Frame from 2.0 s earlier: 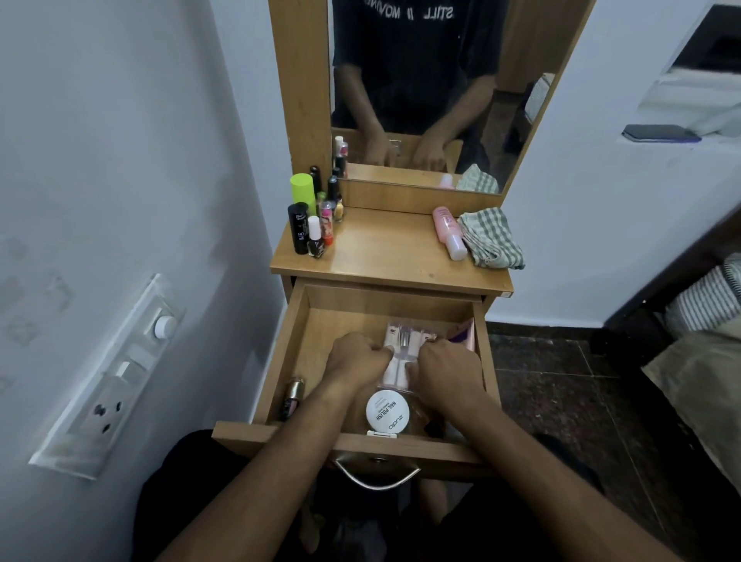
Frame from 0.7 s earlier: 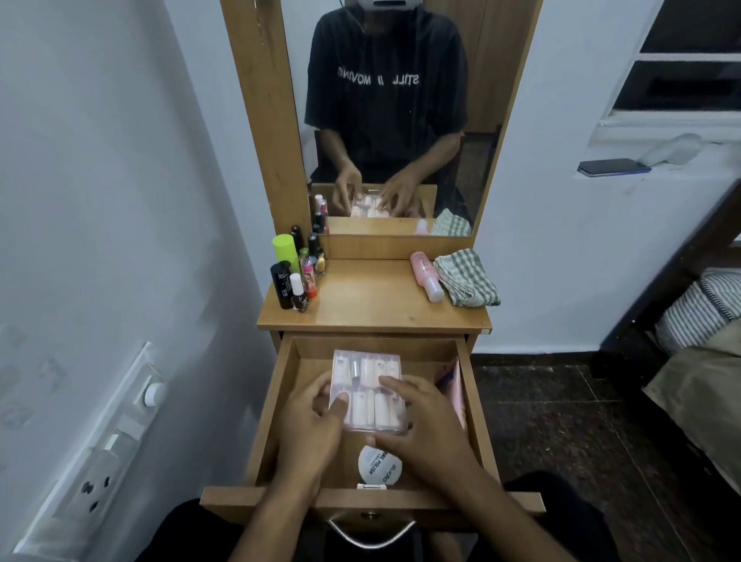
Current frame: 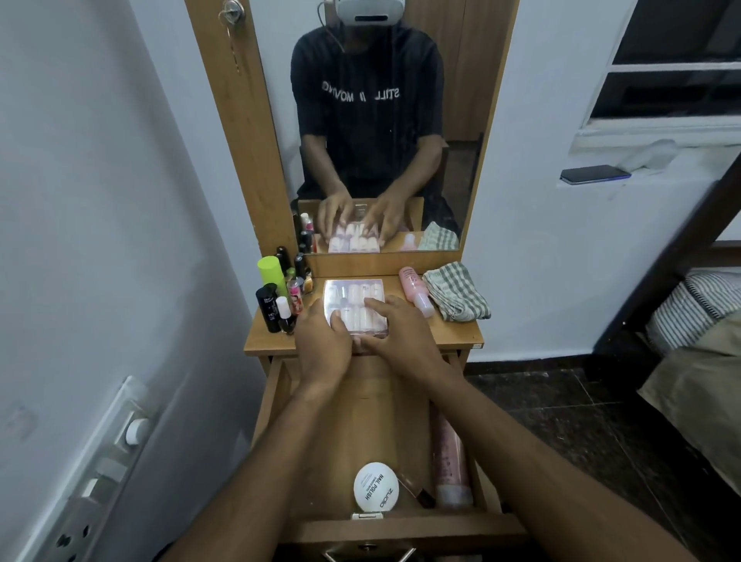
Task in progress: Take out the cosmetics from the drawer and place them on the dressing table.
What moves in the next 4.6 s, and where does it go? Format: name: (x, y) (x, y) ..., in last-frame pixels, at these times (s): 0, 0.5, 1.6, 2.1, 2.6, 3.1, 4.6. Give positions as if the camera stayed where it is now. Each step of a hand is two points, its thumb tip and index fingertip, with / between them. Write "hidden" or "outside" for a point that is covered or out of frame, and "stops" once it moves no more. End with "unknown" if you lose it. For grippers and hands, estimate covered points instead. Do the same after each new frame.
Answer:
clear plastic box of artificial nails: (354, 306) (349, 300) (341, 297) stops
large pink tube with white cap: (449, 454) (449, 454) (439, 443) (430, 425) (413, 409) (393, 304) (384, 302)
left hand: (333, 310)/(332, 296) (339, 309)/(336, 293) (410, 386)/(409, 376) (428, 429)/(433, 432) (417, 411)/(405, 406) (385, 298)/(372, 302) (357, 413)/(348, 419)
right hand: (354, 336)/(369, 295) (352, 321)/(360, 292) (429, 423)/(443, 413) (418, 455)/(431, 416) (396, 456)/(420, 380) (385, 346)/(389, 303) (397, 405)/(396, 398)

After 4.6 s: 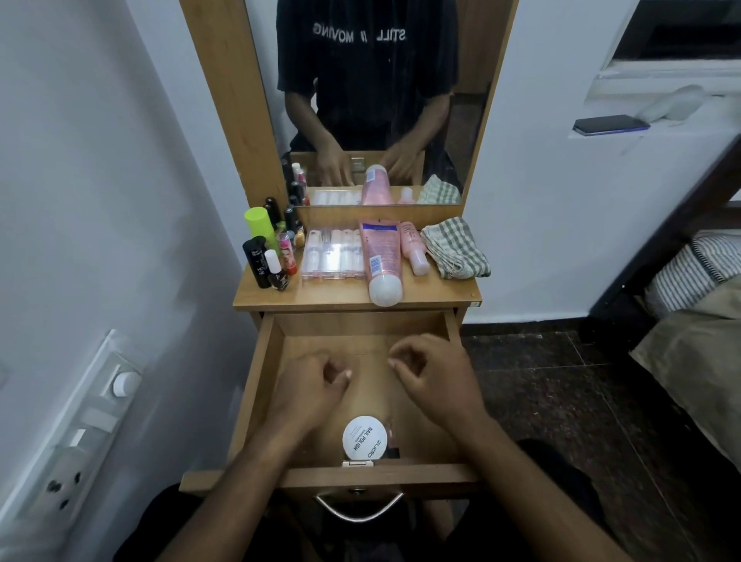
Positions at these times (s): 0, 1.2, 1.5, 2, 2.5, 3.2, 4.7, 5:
round white jar: (365, 438) (362, 437) (358, 427) (323, 300) (322, 290) (323, 290) (331, 258) (334, 255)
left hand: (349, 370)/(339, 376) (342, 418)/(344, 417) (351, 404)/(346, 408) (310, 299)/(312, 297) (308, 290)/(307, 280) (307, 290)/(306, 283) (326, 265)/(314, 249) (319, 337)/(320, 340)
right hand: (390, 362)/(388, 355) (365, 451)/(350, 417) (360, 447)/(348, 396) (314, 314)/(321, 278) (313, 298)/(323, 274) (313, 300)/(323, 275) (331, 277)/(329, 239) (362, 343)/(368, 340)

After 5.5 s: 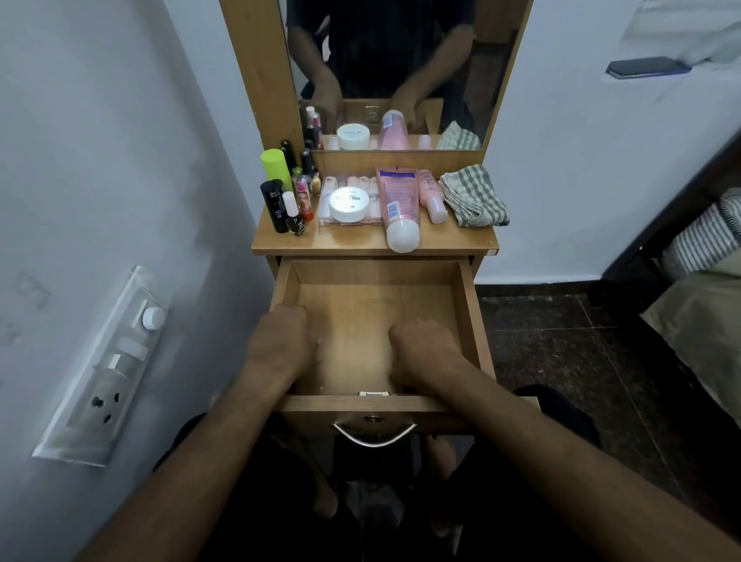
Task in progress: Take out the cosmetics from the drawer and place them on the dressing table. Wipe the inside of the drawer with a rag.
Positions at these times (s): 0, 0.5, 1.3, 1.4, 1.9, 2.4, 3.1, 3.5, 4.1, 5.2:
slim lip gloss with black cap: (405, 375) (404, 374) (315, 222) stops
dark nail polish with gold cap: hidden hidden hidden hidden hidden (281, 276) (259, 218) (264, 217) (268, 220) (269, 223)
left hand: (317, 334)/(300, 330) (302, 330)/(309, 336) (307, 344)/(313, 339) (310, 344)/(315, 335) (317, 343)/(324, 340) (296, 277)/(280, 260) (274, 221)/(253, 207) (277, 224)/(255, 206) (283, 234)/(258, 216) (315, 304)/(313, 294)
right hand: (396, 366)/(400, 355) (393, 357)/(393, 355) (311, 211)/(308, 200) (310, 211)/(308, 199) (308, 216)/(310, 186) (329, 244)/(342, 212) (348, 319)/(354, 298) (350, 317)/(355, 299) (352, 317)/(357, 298) (482, 208)/(476, 190)

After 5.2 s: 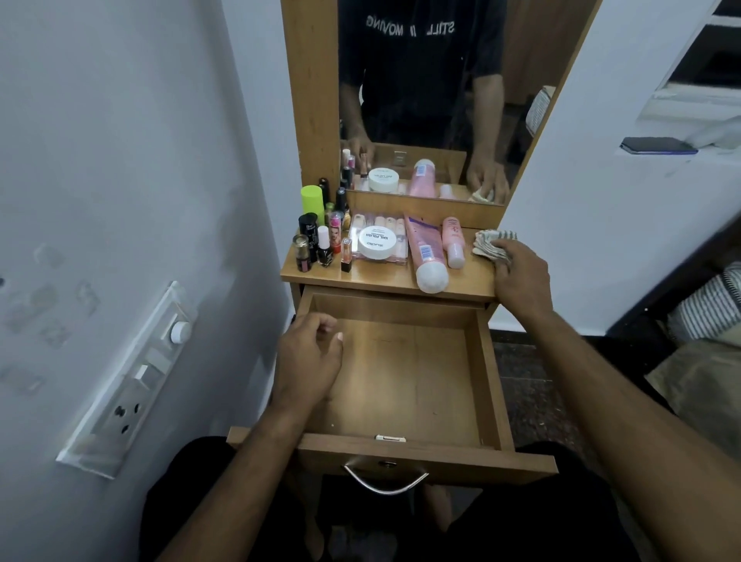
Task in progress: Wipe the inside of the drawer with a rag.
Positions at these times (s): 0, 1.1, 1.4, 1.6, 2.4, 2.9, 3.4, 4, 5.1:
green and white checked rag: (493, 245) (334, 332) (337, 331) (358, 335) (418, 374) (418, 418) (346, 410) (329, 415) (379, 401)
left hand: (337, 336)/(337, 326) (308, 328)/(313, 320) (324, 338)/(333, 334) (345, 361)/(351, 364) (340, 400)/(347, 370) (351, 387)/(355, 373) (311, 335)/(324, 319) (323, 386)/(324, 379) (376, 391)/(373, 377)
right hand: (503, 260)/(498, 242) (348, 354)/(326, 329) (357, 342)/(336, 334) (382, 346)/(364, 338) (433, 387)/(430, 378) (447, 432)/(428, 426) (370, 427)/(357, 419) (333, 413)/(331, 414) (379, 407)/(373, 390)

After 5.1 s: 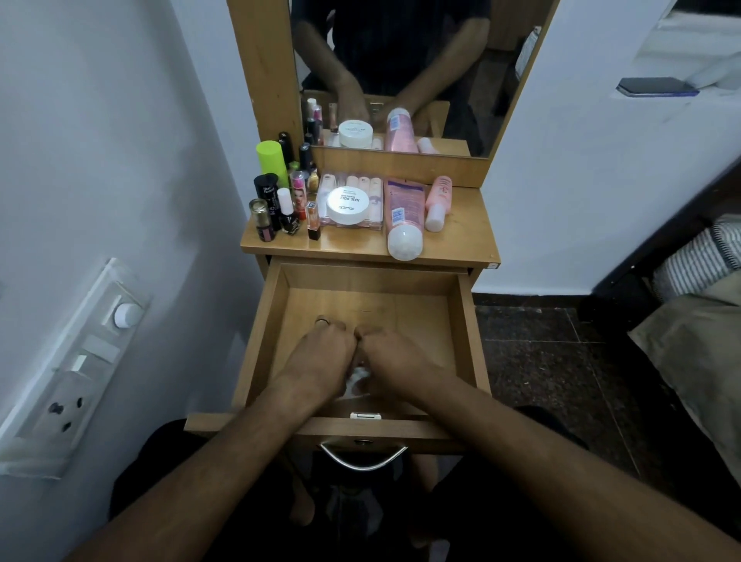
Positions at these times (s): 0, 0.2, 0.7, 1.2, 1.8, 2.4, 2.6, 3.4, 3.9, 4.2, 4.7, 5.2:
green and white checked rag: (357, 377) (364, 402) (364, 340) (403, 310) (397, 407) (438, 326) (439, 314) (410, 306) (370, 305) (309, 310) (296, 289) (292, 380)
left hand: (352, 366)/(350, 352) (358, 373)/(353, 373) (357, 333)/(360, 334) (374, 310)/(384, 310) (397, 387)/(401, 390) (412, 319)/(415, 326) (418, 297)/(422, 296) (339, 349)/(339, 350) (254, 322)/(253, 314) (242, 307)/(265, 314) (246, 306)/(276, 322) (242, 307)/(264, 341)
right hand: (357, 383)/(350, 366) (370, 400)/(356, 400) (380, 352)/(365, 330) (385, 340)/(380, 302) (419, 392)/(418, 387) (408, 383)/(423, 318) (401, 385)/(419, 320) (412, 333)/(419, 301) (385, 310)/(385, 303) (324, 304)/(323, 303) (278, 292)/(293, 285) (278, 380)/(279, 377)

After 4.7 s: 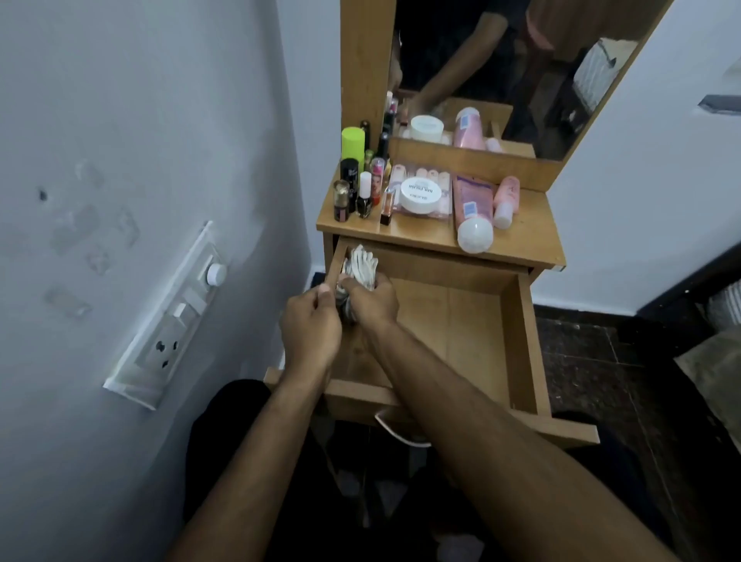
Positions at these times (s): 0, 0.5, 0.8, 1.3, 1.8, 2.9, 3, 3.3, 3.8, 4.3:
green and white checked rag: (359, 275) (350, 358) (353, 365) (407, 384) (476, 395) (351, 375) (365, 377) (409, 383) (514, 408) (513, 401)
left hand: (322, 282)/(344, 301) (318, 283)/(330, 317) (323, 285)/(333, 317) (324, 283)/(335, 319) (331, 286)/(337, 324) (316, 280)/(338, 318) (338, 287)/(346, 325) (408, 338)/(414, 353) (428, 390)/(440, 397) (431, 393)/(442, 397)
right hand: (343, 275)/(355, 271) (338, 356)/(339, 354) (353, 364)/(346, 363) (418, 371)/(412, 381) (492, 388)/(483, 400) (357, 378)/(345, 380) (375, 381)/(359, 378) (420, 379)/(401, 374) (540, 408)/(510, 401) (520, 380)/(499, 376)

